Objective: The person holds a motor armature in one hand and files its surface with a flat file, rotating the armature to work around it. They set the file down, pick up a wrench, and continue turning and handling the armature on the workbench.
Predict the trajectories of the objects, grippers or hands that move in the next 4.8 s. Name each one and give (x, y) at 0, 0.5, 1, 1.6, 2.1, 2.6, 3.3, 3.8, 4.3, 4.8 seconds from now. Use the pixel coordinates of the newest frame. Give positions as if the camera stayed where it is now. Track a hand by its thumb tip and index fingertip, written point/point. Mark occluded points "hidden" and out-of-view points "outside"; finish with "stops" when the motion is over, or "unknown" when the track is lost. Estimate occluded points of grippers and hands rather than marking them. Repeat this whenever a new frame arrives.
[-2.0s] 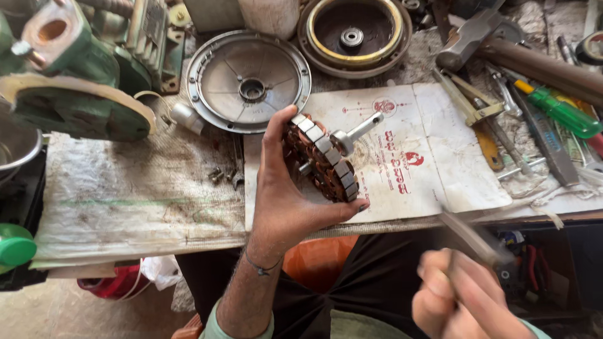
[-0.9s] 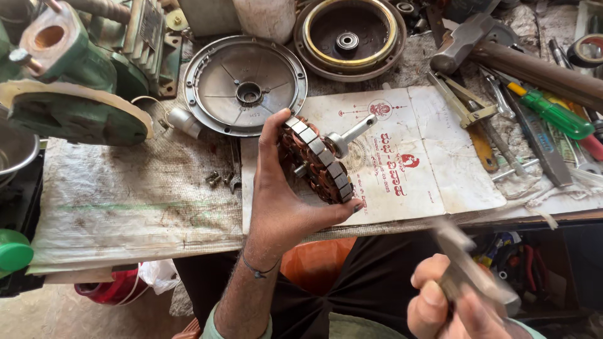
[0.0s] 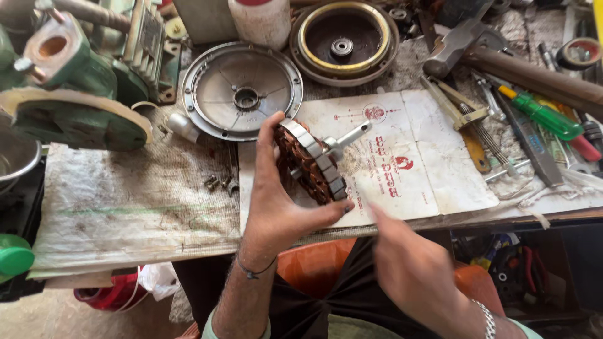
dark steel open-ended wrench: (369, 209) (368, 204) (367, 195) (408, 230) (410, 229) (386, 209) (373, 193) (404, 208) (414, 224) (363, 199)
right hand: (386, 252)/(381, 217) (397, 242)/(395, 216) (393, 251)/(392, 219) (409, 252)/(412, 222) (412, 249)/(411, 226) (401, 250)/(409, 227) (392, 247)/(393, 227) (405, 244)/(424, 226) (414, 250)/(429, 225) (380, 254)/(382, 225)

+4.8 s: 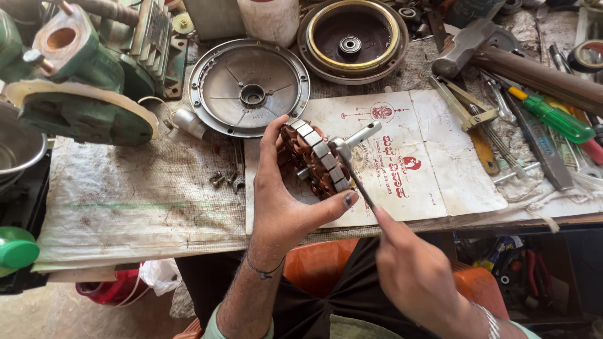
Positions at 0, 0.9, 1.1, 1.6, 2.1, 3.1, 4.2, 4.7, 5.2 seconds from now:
motor armature with copper windings and steel shaft: (318, 160) (313, 161) (315, 159) (313, 158) (330, 166) (319, 159) (316, 161) stops
dark steel open-ended wrench: (367, 199) (418, 248) (367, 202) (365, 200) (394, 198) (419, 231) (424, 240) (378, 201) (381, 198)
left hand: (351, 196)/(289, 116) (342, 197)/(284, 116) (342, 195)/(282, 114) (341, 196)/(281, 114) (353, 216)/(306, 112) (361, 200)/(288, 112) (358, 202)/(284, 112) (354, 202)/(284, 113) (355, 197)/(282, 110)
right hand: (383, 254)/(386, 226) (410, 252)/(405, 234) (390, 257)/(395, 232) (380, 251)/(383, 221) (416, 234)/(419, 211) (421, 240)/(436, 220) (427, 244)/(424, 221) (403, 248)/(404, 221) (401, 254)/(400, 233)

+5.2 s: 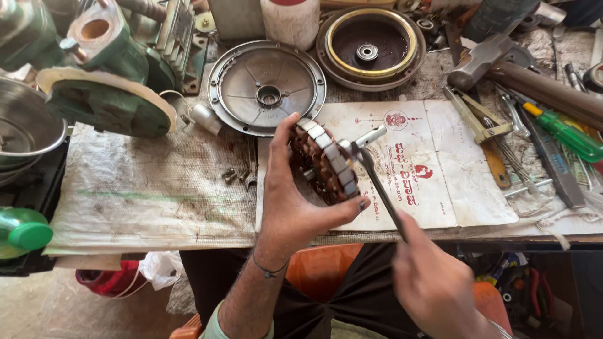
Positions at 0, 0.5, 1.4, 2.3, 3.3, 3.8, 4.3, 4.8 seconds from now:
motor armature with copper windings and steel shaft: (325, 161) (327, 164) (326, 166) (325, 165) (320, 173) (316, 171) (293, 175) (294, 175)
dark steel open-ended wrench: (387, 205) (384, 206) (405, 223) (424, 239) (456, 166) (457, 170) stops
left hand: (363, 202)/(296, 112) (364, 205)/(298, 113) (362, 207)/(300, 116) (359, 204)/(295, 115) (335, 217)/(313, 123) (339, 204)/(302, 122) (297, 195)/(268, 122) (299, 192)/(270, 122)
right hand: (405, 263)/(406, 242) (402, 267)/(404, 234) (414, 260)/(422, 221) (398, 251)/(400, 216) (449, 216)/(458, 182) stops

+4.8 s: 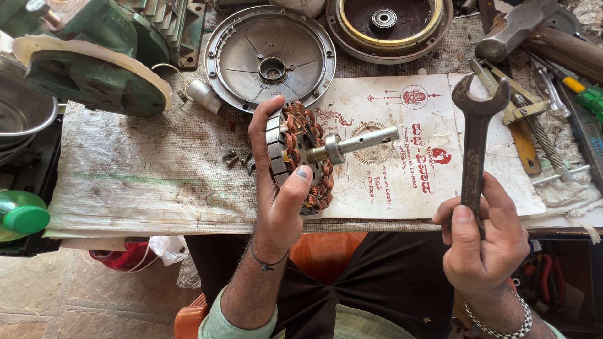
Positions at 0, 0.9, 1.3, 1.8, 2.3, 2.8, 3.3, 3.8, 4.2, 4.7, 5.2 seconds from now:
motor armature with copper windings and steel shaft: (300, 158) (328, 157) (330, 158) (335, 156) (329, 154) (329, 154) (327, 157) (325, 167) (325, 161) (333, 160) (334, 161)
dark steel open-ended wrench: (474, 155) (478, 149) (477, 153) (443, 168) (397, 191) (394, 198) (384, 191) (407, 200) (389, 199) (387, 199) (452, 258)
left hand: (305, 176)/(275, 100) (339, 195)/(319, 100) (362, 198)/(309, 103) (366, 196)/(309, 101) (374, 190)/(301, 109) (372, 190)/(300, 106) (366, 193)/(295, 107) (354, 197)/(313, 125) (358, 196)/(314, 124) (365, 196)/(311, 116) (364, 197)/(311, 112)
right hand: (466, 207)/(478, 167) (467, 220)/(484, 169) (464, 213)/(486, 171) (451, 210)/(458, 186) (422, 228)/(423, 210) (416, 237)/(418, 212) (409, 238)/(413, 216) (430, 239)/(432, 223) (422, 245)/(421, 225) (409, 240)/(412, 218) (411, 241)/(413, 217)

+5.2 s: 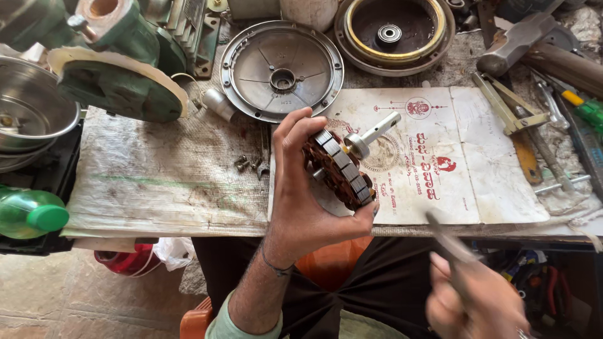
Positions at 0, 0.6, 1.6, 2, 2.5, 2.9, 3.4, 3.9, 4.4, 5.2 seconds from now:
motor armature with copper windings and steel shaft: (340, 168) (339, 161) (348, 144) (342, 144) (348, 146) (361, 155) (354, 151) (355, 149) (357, 150) (363, 149)
dark steel open-ended wrench: (456, 266) (407, 204) (399, 169) (433, 187) (395, 170) (396, 167) (395, 158) (441, 208) (402, 161) (391, 154)
left hand: (370, 203)/(319, 120) (367, 193)/(317, 114) (375, 178)/(330, 91) (379, 191)/(319, 89) (390, 180)/(332, 96) (402, 191)/(342, 104) (401, 181)/(336, 103) (396, 180)/(333, 105) stops
right hand: (415, 248)/(417, 224) (425, 239)/(428, 219) (422, 198)/(422, 175) (442, 213)/(453, 184) (413, 209)/(411, 178) (421, 205)/(424, 179) (414, 210)/(414, 183) (430, 209)/(438, 189) (418, 205)/(424, 184) (412, 201)/(415, 177)

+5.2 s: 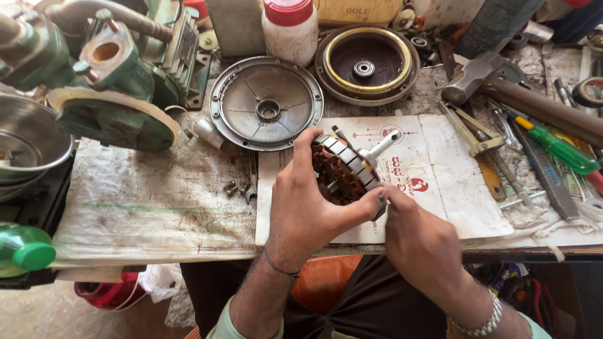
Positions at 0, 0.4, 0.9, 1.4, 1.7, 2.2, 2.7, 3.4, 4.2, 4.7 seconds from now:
dark steel open-ended wrench: (373, 175) (407, 203) (386, 183) (374, 177) (373, 176) (375, 181) (397, 195) (372, 179) (411, 209) (391, 193)
left hand: (378, 195)/(320, 130) (382, 195)/(321, 129) (382, 195)/(320, 128) (377, 194)/(319, 128) (376, 191)/(317, 129) (371, 218)/(322, 120) (379, 222)/(321, 123) (373, 215)/(315, 122) stops
right hand: (395, 219)/(396, 196) (411, 220)/(410, 197) (403, 220)/(402, 195) (395, 223)/(395, 202) (393, 220)/(396, 191) (387, 218)/(390, 190) (403, 228)/(424, 215) (391, 226)/(395, 194) (403, 236)/(421, 204) (400, 225)/(410, 202)

